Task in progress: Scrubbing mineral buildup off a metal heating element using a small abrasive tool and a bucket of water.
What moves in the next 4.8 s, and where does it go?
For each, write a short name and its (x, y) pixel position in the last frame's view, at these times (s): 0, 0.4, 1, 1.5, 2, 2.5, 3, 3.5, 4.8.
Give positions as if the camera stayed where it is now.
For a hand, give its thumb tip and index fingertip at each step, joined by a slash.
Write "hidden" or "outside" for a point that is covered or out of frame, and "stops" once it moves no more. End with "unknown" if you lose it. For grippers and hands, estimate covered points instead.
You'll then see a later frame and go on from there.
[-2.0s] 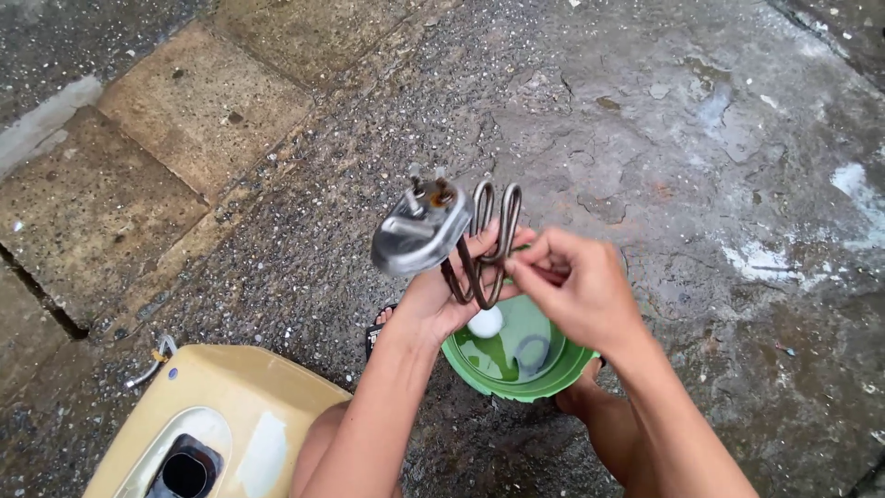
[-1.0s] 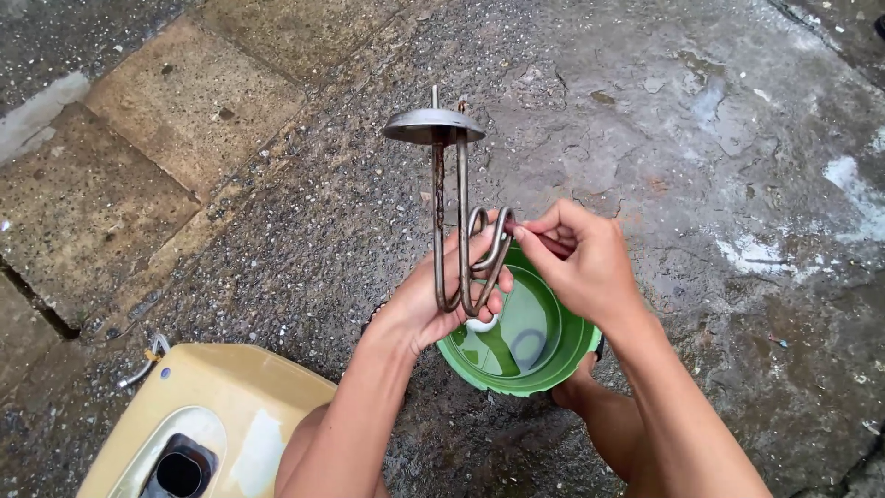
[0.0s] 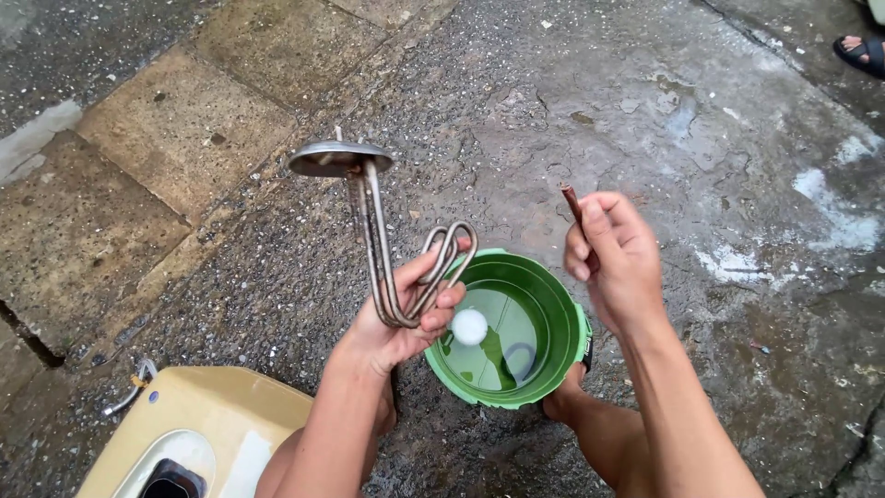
metal heating element: (380, 242) (377, 226) (400, 262) (398, 258) (342, 242) (297, 249) (352, 230) (386, 238) (492, 282)
reddish-brown sandpaper roll: (575, 210) (530, 228) (502, 211) (501, 235) (443, 211) (427, 203) (453, 197) (484, 221) (530, 224)
left hand: (435, 238)/(458, 262) (426, 217)/(460, 211) (456, 236)/(492, 226) (449, 236)/(480, 224) (394, 219)/(427, 208) (376, 222)/(417, 202) (403, 210)/(436, 205) (431, 216)/(464, 214) (449, 206)/(495, 198)
right hand: (592, 200)/(578, 202) (539, 232)/(540, 223) (511, 224)/(505, 203) (523, 210)/(512, 203) (532, 221)/(509, 226) (516, 354)/(517, 350) (517, 237)/(500, 258) (511, 230)/(502, 201) (535, 227)/(528, 206)

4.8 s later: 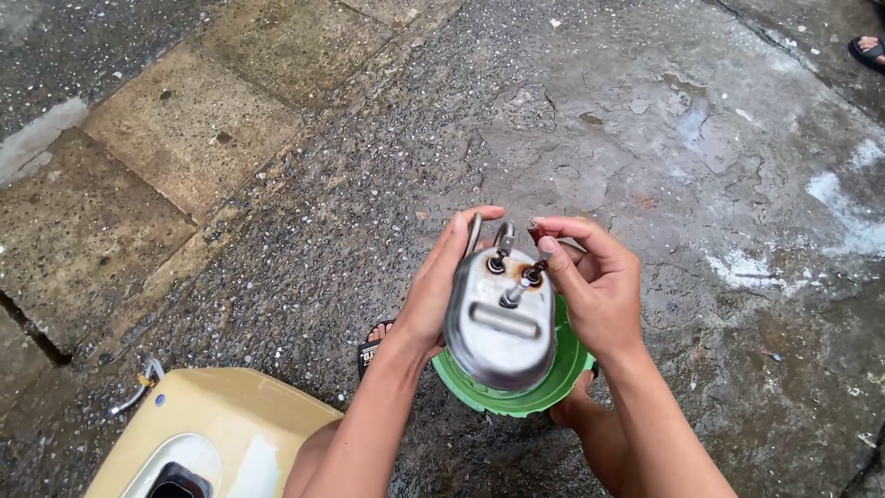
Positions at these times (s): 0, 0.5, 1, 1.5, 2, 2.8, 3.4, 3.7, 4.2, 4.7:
metal heating element: (501, 297) (494, 331) (484, 236) (486, 275) (469, 283) (480, 283) (518, 285) (499, 246) (520, 269) (489, 255)
reddish-brown sandpaper roll: (541, 238) (540, 259) (644, 226) (606, 255) (524, 271) (518, 282) hidden hidden hidden hidden
left hand: (458, 219)/(504, 210) (414, 220)/(472, 205) (399, 213)/(417, 174) (479, 266)/(462, 235) (508, 294)/(464, 256) (520, 317)/(481, 259) (571, 293)/(516, 265) (535, 239)/(496, 242) (563, 267)/(505, 270) (529, 247)/(488, 263)
right hand: (545, 241)/(539, 219) (547, 262)/(541, 247) (657, 215)/(645, 203) (564, 245)/(571, 216) (498, 281)/(487, 265) (480, 289)/(490, 280) (511, 286)/(499, 296) (516, 248)/(528, 269) (539, 281)/(544, 293) (513, 277)/(523, 288)

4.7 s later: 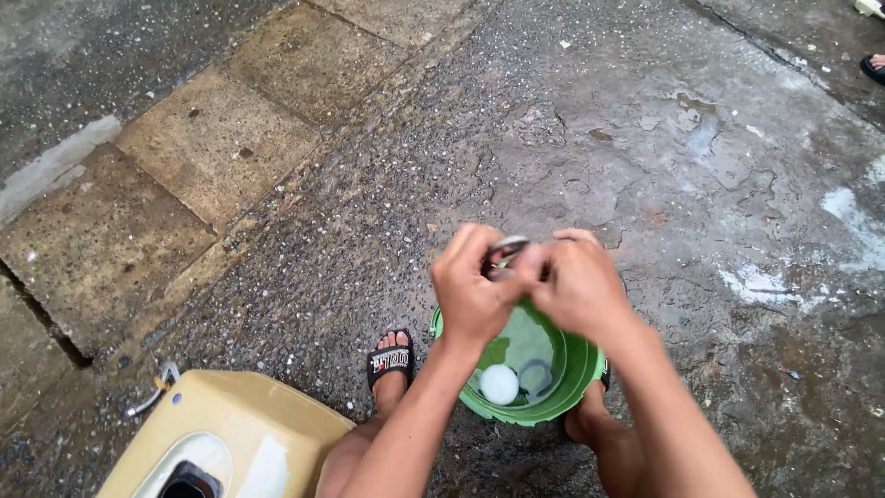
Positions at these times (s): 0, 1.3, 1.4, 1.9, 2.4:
metal heating element: (505, 255) (513, 260) (541, 284) (511, 237) (543, 288)
left hand: (543, 247)/(503, 263) (551, 250)/(512, 269) (582, 297)/(530, 286) (528, 223)/(502, 255) (561, 283)/(544, 284)
right hand: (527, 280)/(536, 292) (536, 289)/(546, 296) (565, 298)/(550, 312) (529, 268)/(545, 272) (563, 296)/(540, 296)

